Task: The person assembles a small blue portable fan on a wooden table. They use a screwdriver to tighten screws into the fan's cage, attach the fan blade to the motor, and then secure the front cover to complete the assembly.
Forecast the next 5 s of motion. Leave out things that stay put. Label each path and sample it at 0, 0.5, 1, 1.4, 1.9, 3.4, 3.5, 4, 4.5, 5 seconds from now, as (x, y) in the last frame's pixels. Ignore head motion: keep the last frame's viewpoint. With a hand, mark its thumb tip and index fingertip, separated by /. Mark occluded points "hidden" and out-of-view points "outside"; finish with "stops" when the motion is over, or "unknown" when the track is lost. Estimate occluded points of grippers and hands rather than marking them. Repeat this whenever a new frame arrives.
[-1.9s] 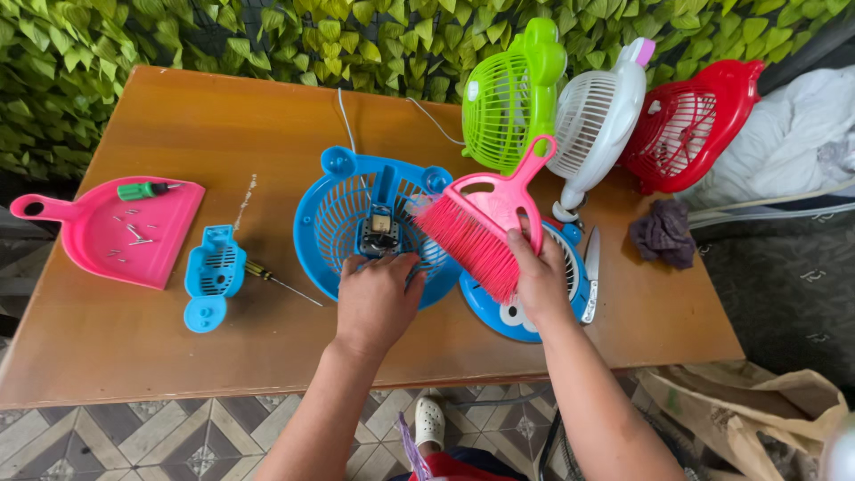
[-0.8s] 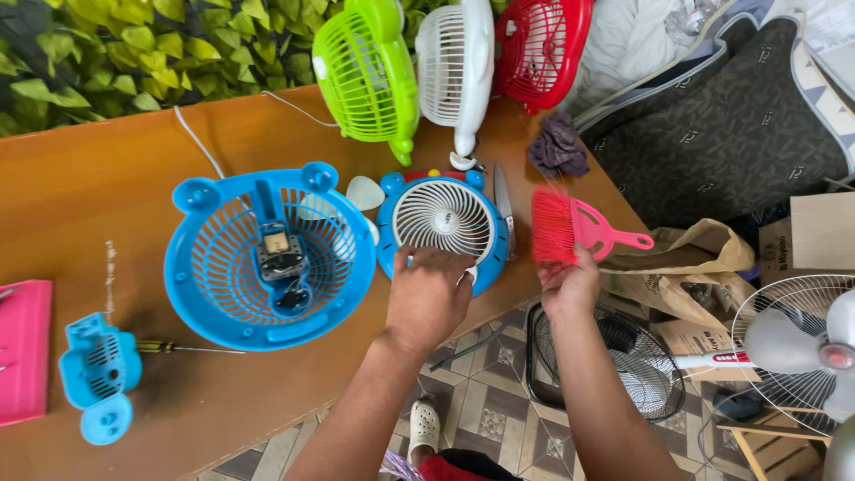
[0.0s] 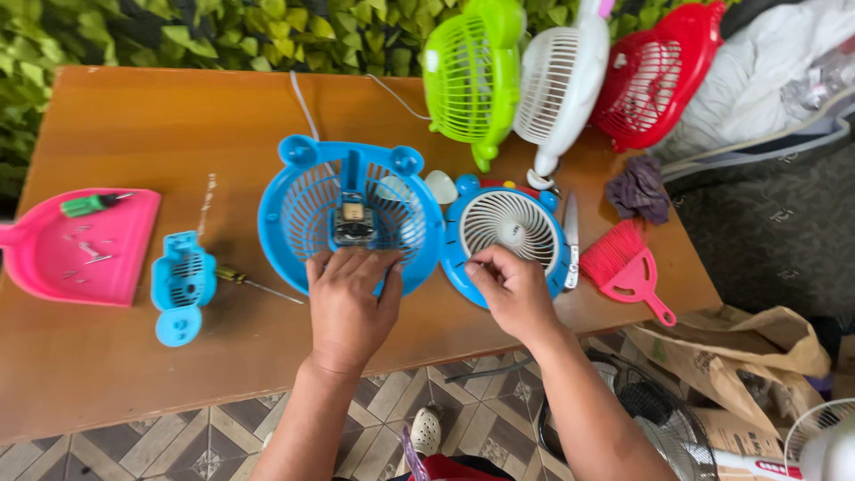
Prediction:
small blue vented motor cover: (182, 283) (211, 274) (163, 241) (319, 188) (382, 191) (375, 217) stops
blue fan rear cage with motor: (350, 218) (350, 218) (350, 218) (350, 218) (350, 218) (388, 231) (387, 230) (389, 232) stops
left hand: (397, 269)/(398, 261) (253, 315)/(228, 290) (181, 287)/(169, 273) (307, 231)/(310, 218) (369, 226)/(384, 210) (338, 244)/(312, 207) (337, 244)/(312, 206) (338, 244)/(312, 209) (340, 246)/(310, 211) (339, 249)/(309, 215)
right hand: (469, 269)/(472, 266) (256, 331)/(264, 323) (228, 301)/(243, 261) (362, 205)/(375, 162) (412, 193)/(413, 163) (365, 241)/(394, 186) (364, 245)/(393, 190) (362, 243)/(396, 194) (364, 245)/(397, 193) (367, 254)/(400, 195)

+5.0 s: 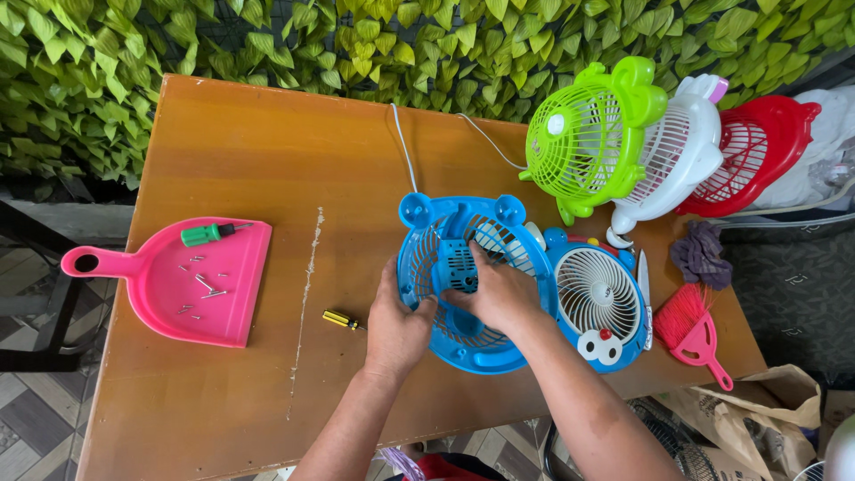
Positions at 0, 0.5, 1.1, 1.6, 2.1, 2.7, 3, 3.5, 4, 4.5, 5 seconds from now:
small blue vented motor cover: (458, 269) (470, 280) (466, 276) (462, 276) (475, 276) (454, 282) stops
long silver screw: (214, 294) (214, 294) (214, 294) (214, 294) (214, 294) (214, 294) (214, 294) (280, 283) (358, 270) (471, 267) hidden
left hand: (429, 299)/(393, 256) (461, 277)/(453, 242) (447, 275)/(447, 267) (446, 288)/(440, 277) (460, 279)/(461, 246) (171, 301)/(165, 289) (153, 320)/(149, 308) (161, 307)/(159, 292) (350, 282)/(346, 277) (443, 299)/(408, 241) (436, 296)/(405, 242)
right hand: (445, 299)/(479, 238) (482, 271)/(479, 252) (479, 287)/(475, 253) (478, 288)/(471, 256) (483, 280)/(476, 234) (277, 321)/(273, 304) (220, 293)/(218, 280) (213, 280)/(217, 278) (355, 276)/(360, 266) (474, 267)/(478, 259) (455, 279)/(457, 270)

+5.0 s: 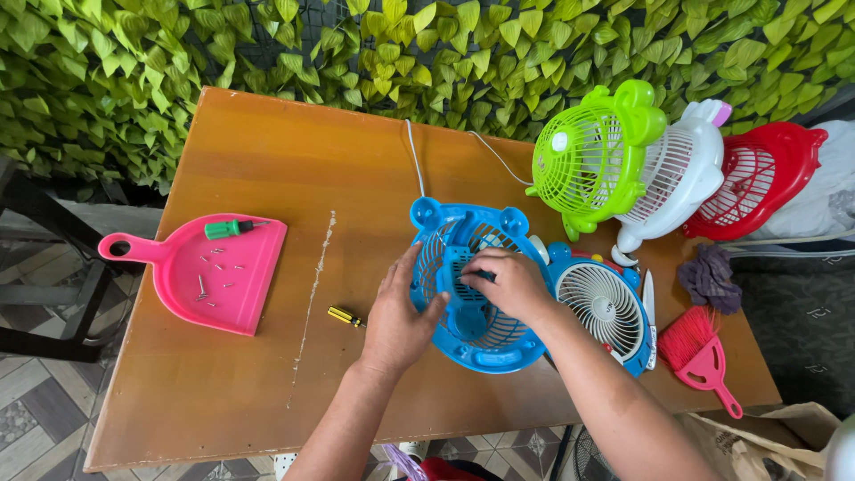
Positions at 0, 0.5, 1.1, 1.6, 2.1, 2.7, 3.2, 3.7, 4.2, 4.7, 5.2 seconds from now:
yellow and black screwdriver: (349, 318) (349, 318) (349, 318) (349, 318) (380, 284) (421, 242) (539, 223) (516, 239) (510, 244) (496, 242) (490, 247)
left hand: (442, 294)/(414, 241) (370, 308)/(373, 288) (382, 306)/(386, 286) (348, 313)/(350, 296) (273, 308)/(277, 291) (373, 270)/(376, 262) (427, 259)/(391, 212) (433, 270)/(419, 226) (435, 272)/(424, 231) (437, 273)/(427, 234) (439, 278)/(430, 238)
right hand: (462, 281)/(464, 273) (462, 274)/(461, 264) (463, 281)/(462, 266) (421, 267)/(422, 263) (322, 311)/(308, 295) (439, 239)/(440, 233) (532, 235)/(532, 225) (506, 250)/(510, 242) (502, 255)/(503, 246) (487, 253)/(504, 235) (487, 260)/(500, 237)

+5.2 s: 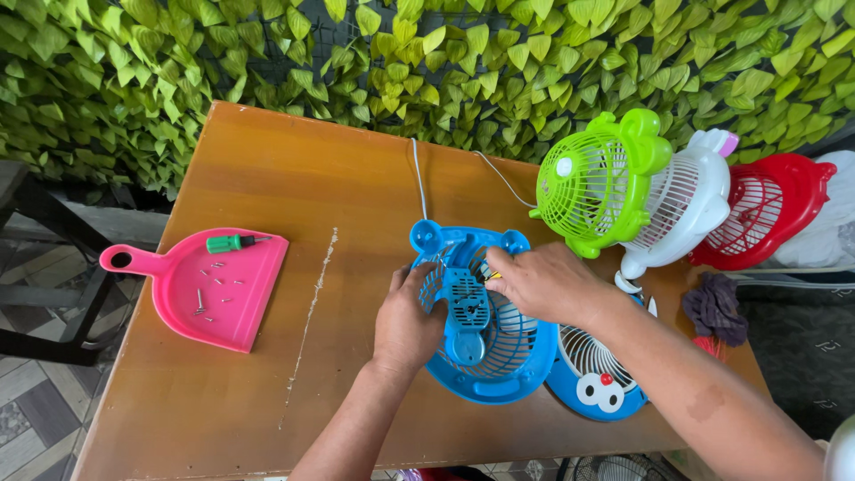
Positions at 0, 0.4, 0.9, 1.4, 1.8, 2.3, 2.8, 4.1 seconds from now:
left hand: (440, 304)/(433, 263) (438, 305)/(434, 265) (442, 303)/(435, 265) (443, 302)/(436, 265) (439, 304)/(433, 265) (442, 304)/(435, 265) (461, 313)/(459, 277) (446, 327)/(445, 293)

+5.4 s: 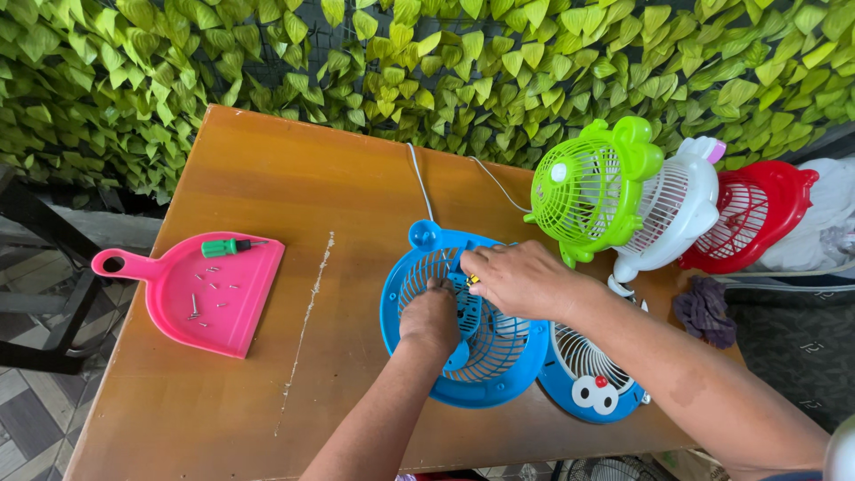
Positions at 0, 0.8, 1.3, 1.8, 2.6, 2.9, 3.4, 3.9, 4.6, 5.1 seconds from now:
small blue vented motor cover: (466, 315) (466, 314) (466, 315) (467, 315) (453, 303) (453, 303) (453, 303) (453, 303) (453, 303) (458, 310)
yellow and black screwdriver: (473, 281) (475, 277) (473, 276) (476, 277) (303, 258) (273, 266) (274, 268) (308, 262) (532, 280) (523, 284)
long silver screw: (194, 305) (194, 305) (194, 305) (194, 305) hidden hidden hidden hidden (488, 263) hidden
left hand: (443, 324)/(443, 291) (443, 322)/(444, 286) (444, 323)/(445, 286) (443, 324)/(444, 283) (198, 281)/(197, 280) (191, 289)/(200, 293) (195, 291)/(204, 297) (206, 277)/(207, 278) (469, 257)/(470, 262) (466, 287)/(461, 265)
right hand: (470, 293)/(477, 270) (467, 290)/(486, 270) (462, 290)/(480, 268) (473, 291)/(487, 273) (303, 257)/(319, 261) (272, 264)/(289, 268) (274, 268)/(284, 273) (314, 266)/(313, 261) (491, 273)/(492, 264) (498, 288)/(500, 281)

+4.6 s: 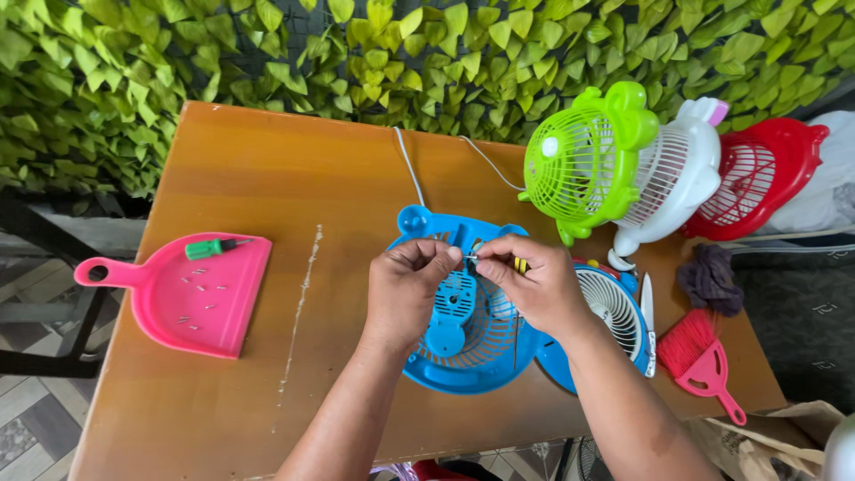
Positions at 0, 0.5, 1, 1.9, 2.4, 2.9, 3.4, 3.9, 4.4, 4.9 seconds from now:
small blue vented motor cover: (452, 303) (452, 303) (465, 308) stops
left hand: (454, 251)/(456, 256) (455, 281)/(449, 258) (462, 331)/(459, 288) (460, 332)/(461, 293) stops
right hand: (477, 266)/(478, 257) (488, 280)/(490, 272) (477, 298)/(483, 295) (473, 304)/(475, 294) (473, 300)/(474, 294) (474, 301)/(482, 297) (479, 308)/(478, 292) (470, 309)/(483, 302) (474, 308)/(482, 301) (476, 310)/(480, 294)

